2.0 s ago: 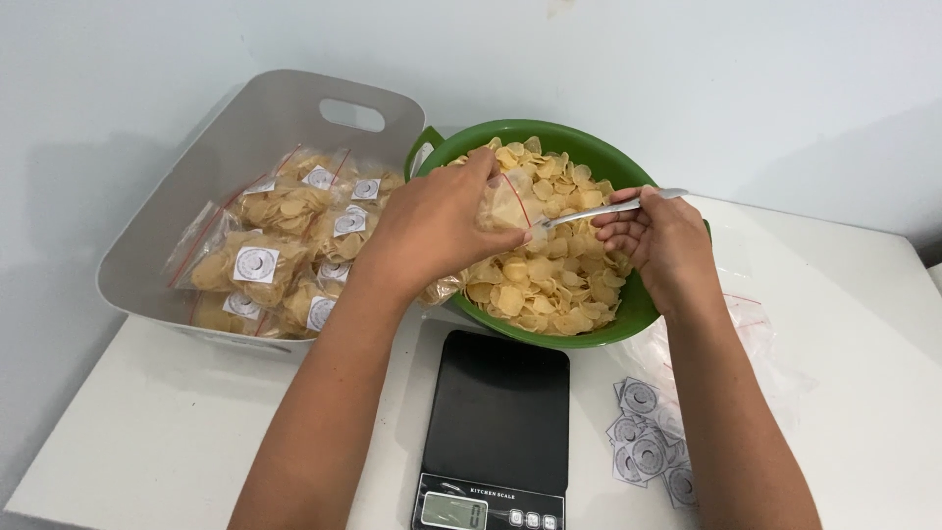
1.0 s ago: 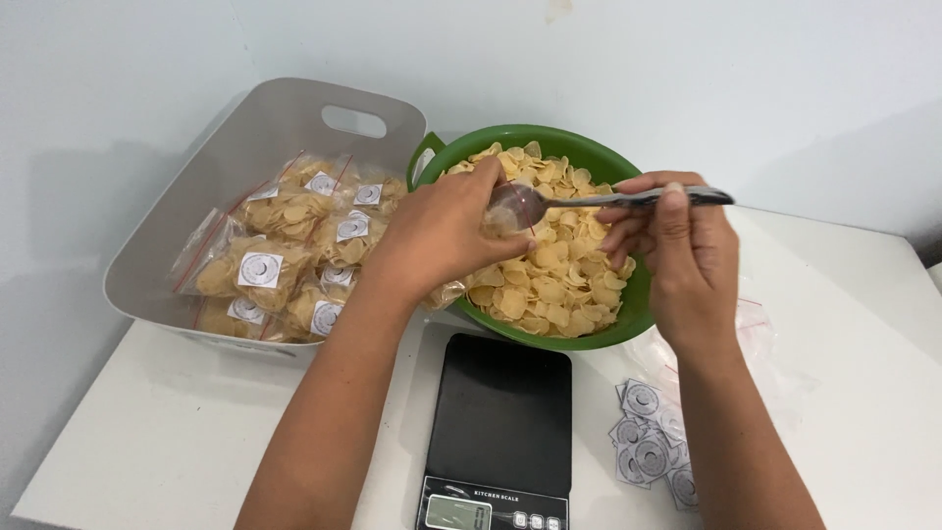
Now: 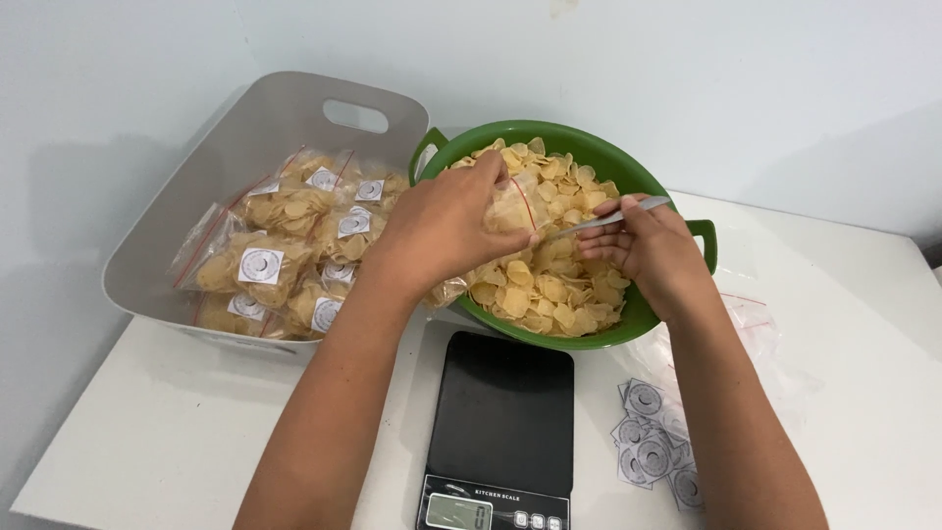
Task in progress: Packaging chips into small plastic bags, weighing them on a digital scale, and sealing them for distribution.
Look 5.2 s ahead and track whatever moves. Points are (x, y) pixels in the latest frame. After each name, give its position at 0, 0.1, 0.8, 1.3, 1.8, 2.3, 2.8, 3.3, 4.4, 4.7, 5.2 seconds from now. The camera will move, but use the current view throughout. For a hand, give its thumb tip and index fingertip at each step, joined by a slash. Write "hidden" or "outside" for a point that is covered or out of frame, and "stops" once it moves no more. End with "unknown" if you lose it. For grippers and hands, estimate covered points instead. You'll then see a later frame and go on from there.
clear zip bag of chips: (490, 231) (490, 232) (490, 231) (492, 227) (500, 215) (544, 228) (516, 403) (519, 416) (504, 418) stops
metal spoon: (589, 225) (585, 220) (646, 190) (647, 178) (578, 221) (555, 268) stops
left hand: (536, 244)/(501, 195) (533, 244)/(501, 196) (529, 242)/(497, 204) (529, 229)/(500, 195) (550, 207)/(512, 169) (581, 200)/(556, 148) (534, 400)/(529, 330) (512, 381)/(475, 360) (431, 379)/(428, 381) (433, 381)/(430, 383) (434, 378)/(431, 389)
right hand: (628, 201)/(595, 212) (635, 194)/(598, 205) (726, 172)/(685, 181) (755, 181)/(699, 178) (592, 220)/(592, 225) (523, 294)/(566, 182) (504, 465)/(538, 336) (539, 429)/(529, 364) (583, 395)/(564, 367) stops

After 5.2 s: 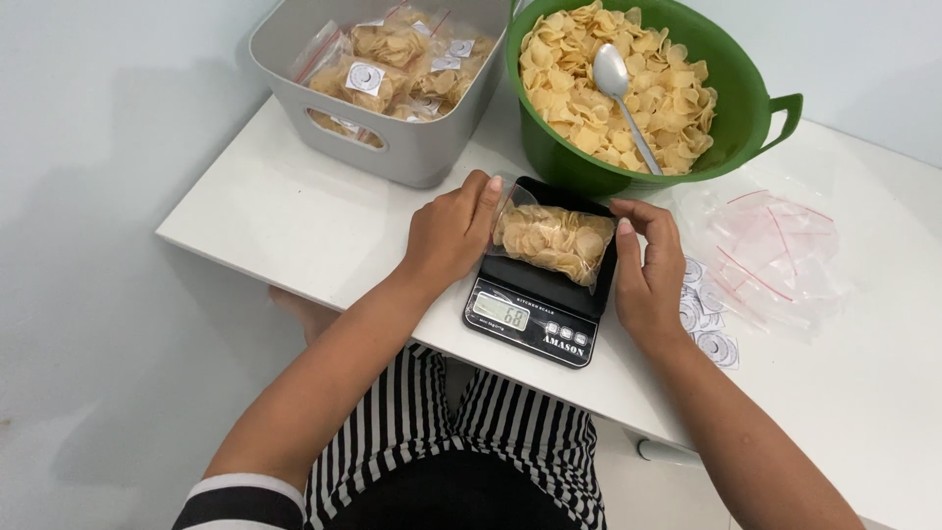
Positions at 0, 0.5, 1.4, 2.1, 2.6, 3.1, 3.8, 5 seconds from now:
clear zip bag of chips: (551, 238) (554, 236) (666, 40) (599, 54) (587, 60) (596, 49) (630, 63) (556, 239)
left hand: (498, 184)/(489, 210) (518, 212)/(503, 210) (678, 36)/(637, 53) (619, 31)/(578, 61) (603, 34)/(575, 45) (604, 39)/(560, 39) (680, 29)/(670, 30) (504, 160)/(499, 181)
right hand: (630, 223)/(617, 205) (583, 243)/(592, 200) (664, 25)/(685, 12) (662, 51)/outside (660, 55)/(687, 4) (684, 35)/outside (642, 88)/(640, 92) (609, 239)/(591, 206)

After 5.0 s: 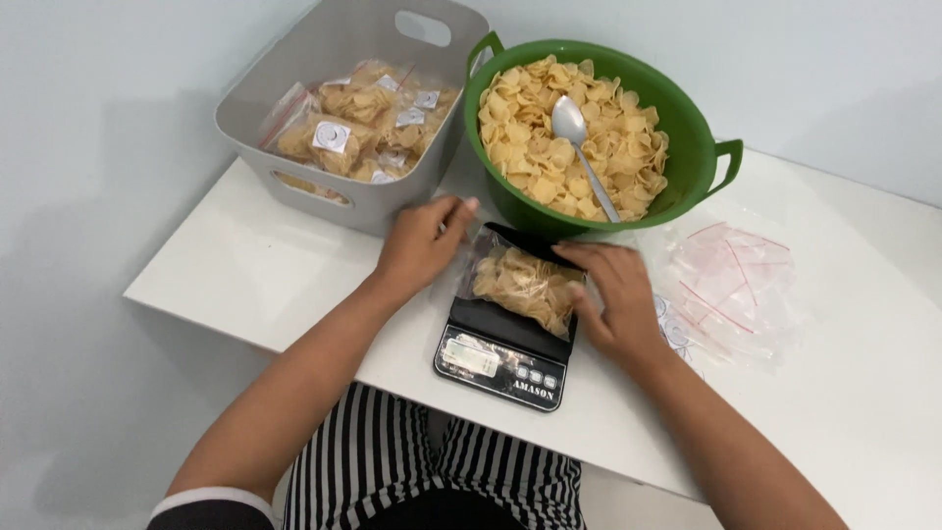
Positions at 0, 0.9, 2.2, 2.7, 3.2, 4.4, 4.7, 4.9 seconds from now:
clear zip bag of chips: (523, 283) (521, 286) (611, 142) (599, 128) (607, 141) (614, 132) (614, 130) (621, 126)
left hand: (471, 206)/(468, 224) (455, 224)/(458, 246) (609, 101)/(591, 129) (582, 110)/(579, 130) (584, 177)/(606, 111) (574, 144)/(596, 121) (579, 134)/(587, 121) (583, 138)/(595, 107)
right hand: (572, 283)/(555, 249) (584, 277)/(560, 260) (637, 88)/(627, 92) (556, 143)/(616, 105) (594, 184)/(617, 111) (594, 152)/(631, 75) (592, 156)/(630, 81) (598, 146)/(641, 66)

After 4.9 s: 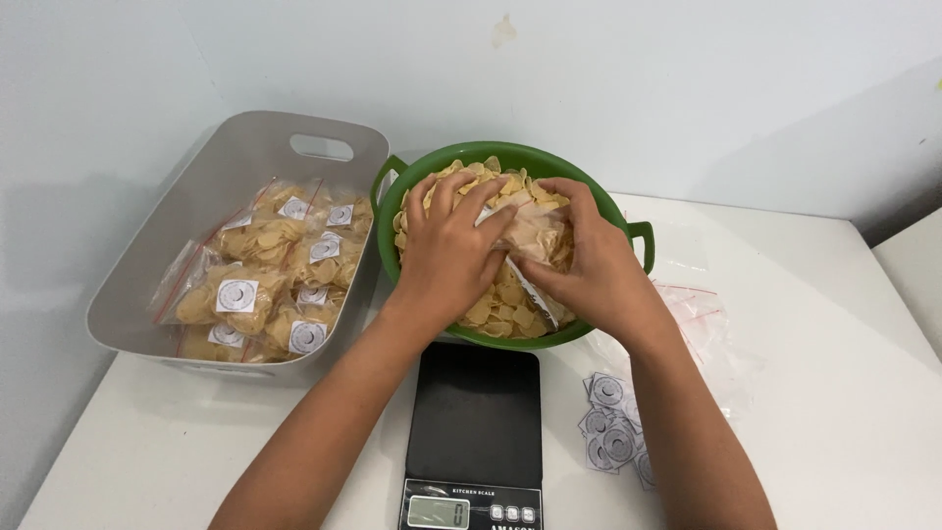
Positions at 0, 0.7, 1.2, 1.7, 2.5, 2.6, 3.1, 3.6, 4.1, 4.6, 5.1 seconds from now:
clear zip bag of chips: (536, 237) (517, 213) (508, 228) (540, 346) (474, 418) (472, 420) (471, 421) (471, 421) (471, 421) (475, 421) (457, 438)
left hand: (503, 244)/(508, 216) (503, 203)/(502, 203) (493, 188)/(501, 171) (529, 300)/(523, 303) (431, 390)/(425, 399) (428, 392)/(416, 403) (399, 377)/(383, 405) (380, 377)/(380, 402) (381, 377)/(383, 407) (426, 404)/(400, 423) (465, 401)/(462, 391)
right hand: (518, 266)/(541, 182) (482, 252)/(546, 173) (539, 192)/(537, 185) (574, 261)/(566, 267) (481, 422)/(500, 385) (483, 414)/(503, 378) (555, 361)/(548, 367) (595, 362)/(575, 378) (586, 363)/(565, 379) (563, 366)/(550, 381) (462, 429)/(476, 364)

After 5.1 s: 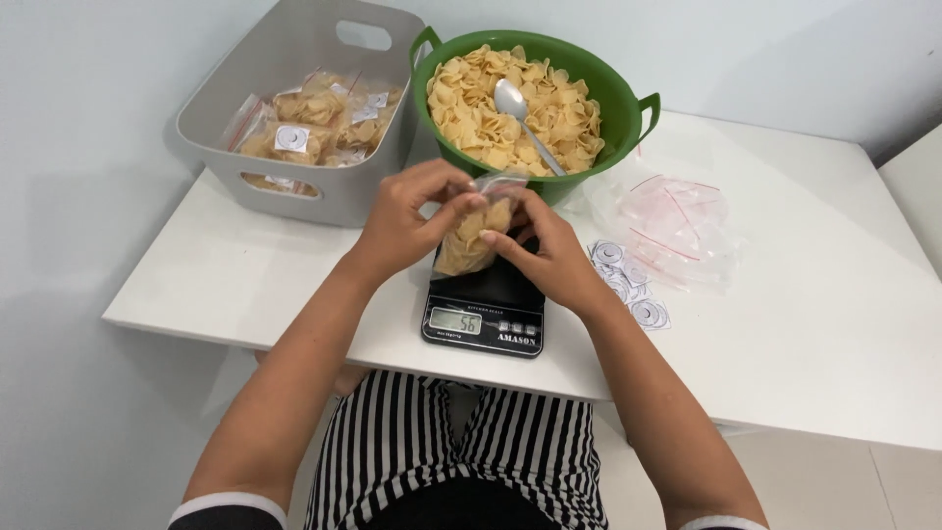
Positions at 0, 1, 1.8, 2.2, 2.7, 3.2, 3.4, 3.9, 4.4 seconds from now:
clear zip bag of chips: (475, 231) (494, 63) (493, 68) (491, 73) (492, 63) (483, 49) (473, 39) (503, 110) (503, 239)
metal spoon: (527, 128) (532, 131) (592, 41) (584, 46) (576, 51) (594, 49) (613, 51) (554, 137) (546, 136)
left hand: (484, 197)/(482, 192) (510, 105)/(509, 48) (515, 102)/(497, 39) (516, 104)/(500, 45) (510, 90)/(503, 26) (512, 80)/(488, 33) (505, 68)/(478, 21) (530, 114)/(497, 71) (504, 216)/(480, 182)
right hand: (480, 236)/(494, 194) (536, 147)/(548, 154) (630, 32)/(621, 45) (618, 38)/(613, 46) (610, 38)/(601, 45) (642, 31)/(635, 39) (655, 37)/(650, 42) (556, 148)/(563, 147) (506, 255)/(511, 204)

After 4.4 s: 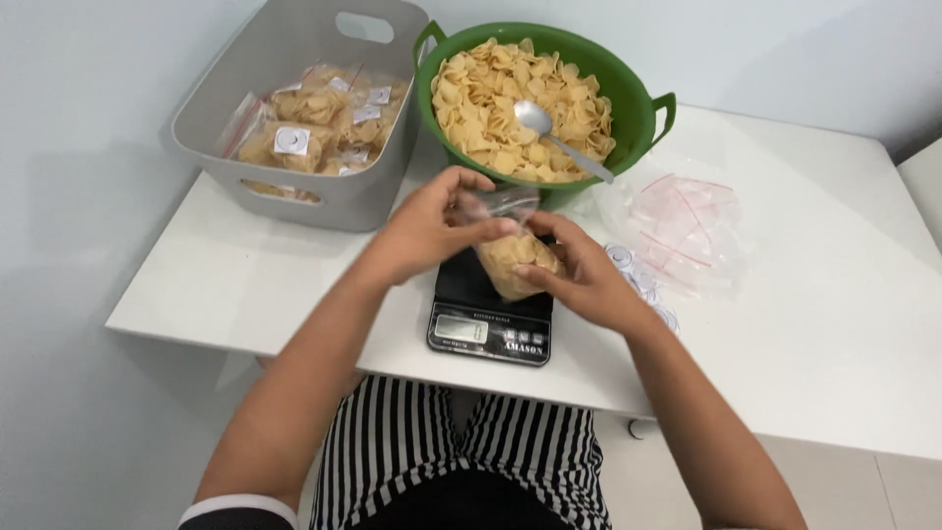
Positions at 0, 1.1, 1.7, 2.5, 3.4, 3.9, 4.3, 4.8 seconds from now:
clear zip bag of chips: (512, 253) (496, 266) (496, 266) (483, 235) (468, 92) (478, 101) stops
metal spoon: (561, 141) (561, 141) (561, 141) (561, 141) (562, 126) (574, 134) stops
left hand: (513, 232)/(488, 192) (418, 227)/(414, 260) (422, 233)/(415, 264) (514, 185)/(490, 174) (502, 92)/(479, 58) (507, 101)/(482, 70) stops
right hand: (515, 269)/(520, 214) (580, 227)/(568, 229) (586, 227)/(573, 231) (500, 192)/(498, 170) (595, 148)/(577, 136) (597, 131)/(593, 134) (610, 130)/(609, 137) (615, 133)/(608, 147)

